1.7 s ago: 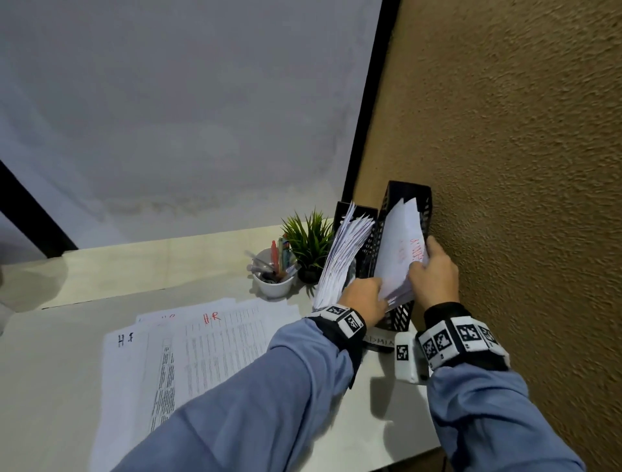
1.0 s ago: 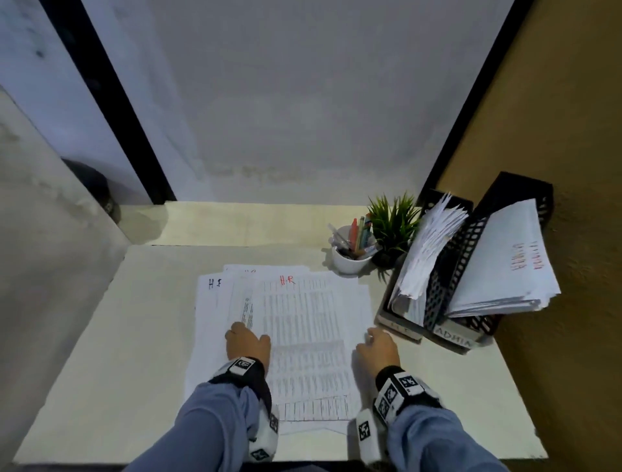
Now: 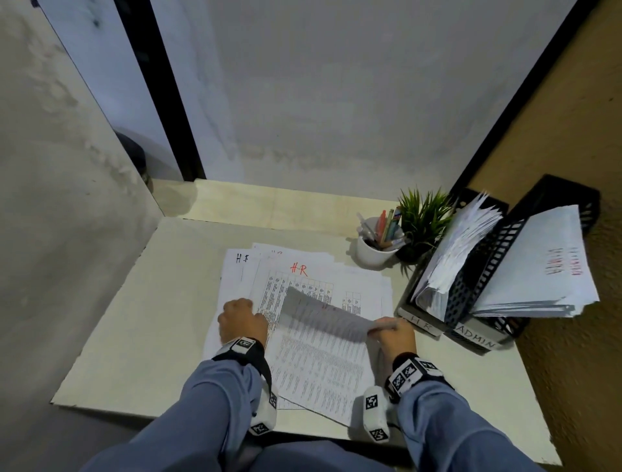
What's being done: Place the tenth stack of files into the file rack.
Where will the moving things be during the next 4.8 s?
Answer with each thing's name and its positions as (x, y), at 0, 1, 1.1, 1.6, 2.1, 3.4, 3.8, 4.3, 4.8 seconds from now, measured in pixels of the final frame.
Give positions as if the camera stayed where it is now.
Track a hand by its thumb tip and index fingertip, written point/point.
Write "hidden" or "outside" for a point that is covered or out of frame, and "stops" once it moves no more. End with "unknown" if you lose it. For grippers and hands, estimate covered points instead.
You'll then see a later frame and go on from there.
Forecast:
stack of HR papers, black label on top: (323, 355) (324, 355) (325, 351) (319, 360) (315, 353) (323, 349) (319, 337) (331, 317) (336, 261)
left hand: (257, 316)/(254, 307) (265, 345)/(278, 340) (263, 342)/(276, 339) (261, 331)/(227, 320) (244, 318)/(257, 315) (193, 309)/(199, 312) (177, 270)/(175, 270) (282, 315)/(275, 300) (297, 264)/(290, 250)
right hand: (370, 333)/(369, 326) (364, 336)/(375, 327) (372, 338)/(377, 326) (369, 348)/(371, 340) (367, 349)/(368, 341) (367, 340)/(371, 337) (366, 332)/(369, 326) (370, 293)/(367, 305) (366, 267)/(371, 262)

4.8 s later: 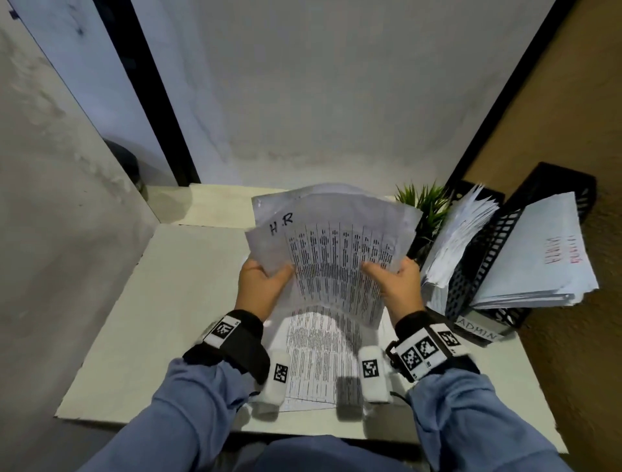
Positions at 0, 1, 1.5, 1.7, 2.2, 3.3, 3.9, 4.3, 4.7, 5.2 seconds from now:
stack of HR papers, black label on top: (332, 261) (412, 202) (468, 226) (459, 236) (446, 243) stops
stack of ADMIN papers: (316, 355) (316, 355) (316, 355) (316, 355) (316, 355) (336, 339) (335, 358) (331, 339) (332, 327) (331, 294)
left hand: (293, 266)/(286, 252) (381, 187)/(382, 196) (450, 205)/(447, 207) (447, 226)/(444, 227) (412, 213)/(402, 232) (292, 339)/(300, 342) (292, 324)/(275, 318) (275, 330)/(279, 332) (280, 291)/(289, 296) (303, 299)/(306, 299)
right hand: (363, 265)/(368, 260) (446, 261)/(452, 263) (500, 229)/(500, 227) (476, 233)/(472, 223) (451, 239)/(459, 228) (366, 338)/(371, 331) (385, 352)/(380, 345) (380, 341)/(379, 335) (369, 329)/(370, 321) (367, 303)/(365, 298)

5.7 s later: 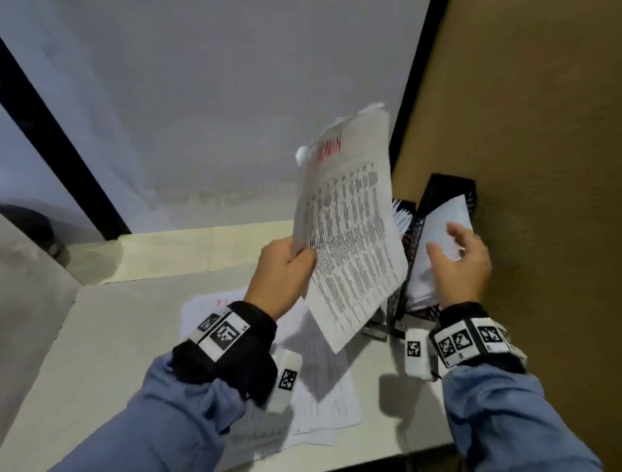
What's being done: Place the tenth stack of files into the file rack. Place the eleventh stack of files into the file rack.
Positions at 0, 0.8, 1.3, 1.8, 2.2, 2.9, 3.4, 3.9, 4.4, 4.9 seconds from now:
stack of ADMIN papers: (348, 229) (477, 226) (444, 244) (450, 252) stops
stack of HR papers, red label on top: (306, 370) (306, 370) (306, 370) (306, 370) (306, 370) (269, 379) (274, 401) (267, 393) (273, 388) (262, 293)
left hand: (315, 253)/(304, 268) (424, 262)/(429, 244) (434, 293)/(426, 279) (288, 338)/(288, 333) (237, 366)/(214, 359) (252, 397)/(237, 388) (201, 378)/(174, 375) (178, 373)/(183, 361) (219, 379)/(228, 376) (228, 307)/(227, 298)
right hand: (429, 243)/(446, 225) (468, 254)/(464, 250) (460, 259)/(463, 239) (372, 299)/(358, 286) (330, 374)/(328, 362) (319, 374)/(320, 362) (332, 379)/(321, 373) (335, 378)/(323, 368) (321, 371)/(324, 361) (303, 297)/(299, 288)

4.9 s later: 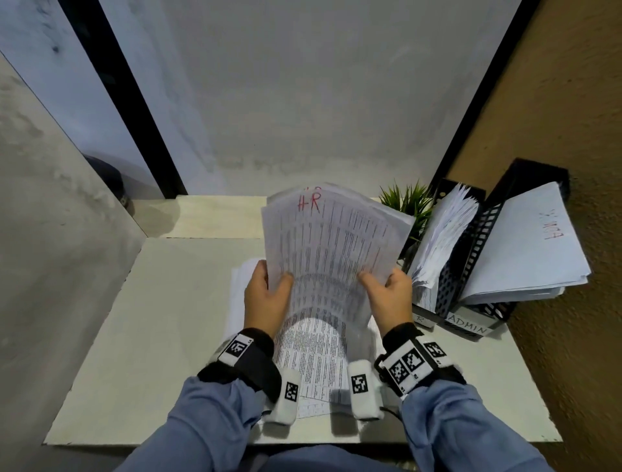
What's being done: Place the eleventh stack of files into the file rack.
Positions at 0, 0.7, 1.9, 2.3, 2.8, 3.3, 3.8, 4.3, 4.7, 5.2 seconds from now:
stack of HR papers, red label on top: (328, 263) (356, 218) (432, 244) (434, 239) stops
stack of ADMIN papers: (313, 360) (313, 360) (313, 360) (313, 360) (313, 360) (326, 340) (320, 365) (328, 346) (325, 337) (331, 297)
left hand: (287, 273)/(285, 264) (312, 229)/(311, 241) (440, 229)/(425, 235) (321, 286)/(321, 289) (288, 335)/(263, 323) (285, 347)/(279, 339) (255, 338)/(232, 329) (231, 326)/(239, 318) (250, 331)/(258, 327) (304, 300)/(294, 306)
right hand: (362, 274)/(360, 264) (420, 236)/(452, 237) (442, 252)/(446, 244) (436, 291)/(427, 305) (362, 341)/(365, 327) (370, 340)/(364, 337) (377, 352)/(369, 339) (375, 353)/(368, 348) (368, 334)/(372, 330) (353, 311)/(358, 303)

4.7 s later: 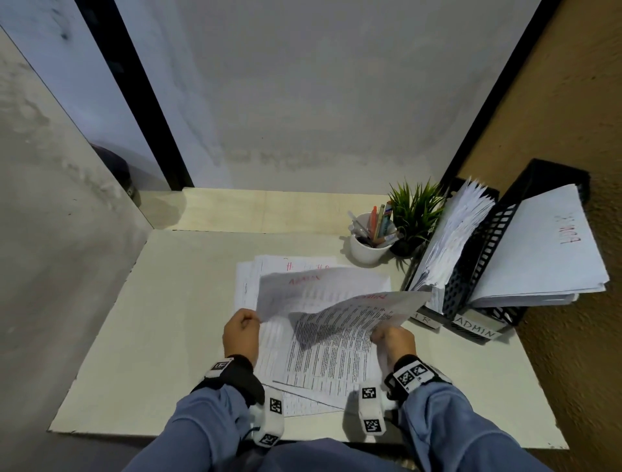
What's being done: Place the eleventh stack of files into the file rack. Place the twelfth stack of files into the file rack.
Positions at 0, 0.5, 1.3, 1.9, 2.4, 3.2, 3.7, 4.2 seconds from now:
stack of ADMIN papers: (330, 336) (338, 296) (363, 264) (573, 186) (620, 221) (552, 230) (534, 240) (537, 223)
left hand: (254, 327)/(262, 323) (310, 298)/(300, 304) (335, 269)/(335, 284) (520, 217)/(531, 220) (537, 260)/(563, 228) (493, 290)/(499, 259) (511, 274)/(515, 259) (540, 251)/(519, 255)
right hand: (373, 334)/(377, 330) (359, 310)/(365, 302) (411, 286)/(406, 276) (540, 271)/(554, 273) (600, 225)/(591, 227) (578, 262)/(575, 242) (568, 266)/(578, 236) (550, 257)/(557, 246)

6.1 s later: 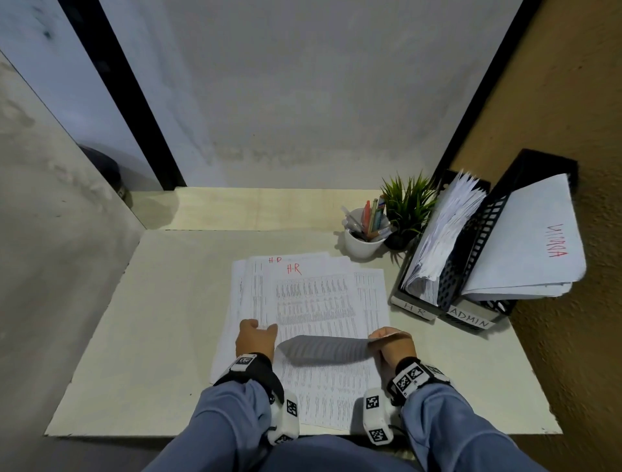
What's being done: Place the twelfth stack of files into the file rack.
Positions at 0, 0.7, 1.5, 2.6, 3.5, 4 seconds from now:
stack of HR papers, red label on top: (328, 365) (326, 357) (330, 347) (319, 291) (313, 292) (355, 196)
left hand: (274, 325)/(258, 322) (270, 350)/(284, 342) (262, 327)/(250, 322) (291, 279)/(286, 271) (288, 315)/(287, 313) (303, 201)/(314, 204)
right hand: (375, 342)/(371, 335) (372, 349)/(371, 338) (372, 352)/(374, 343) (359, 282)/(352, 274) (345, 309)/(345, 301) (413, 228)/(459, 235)

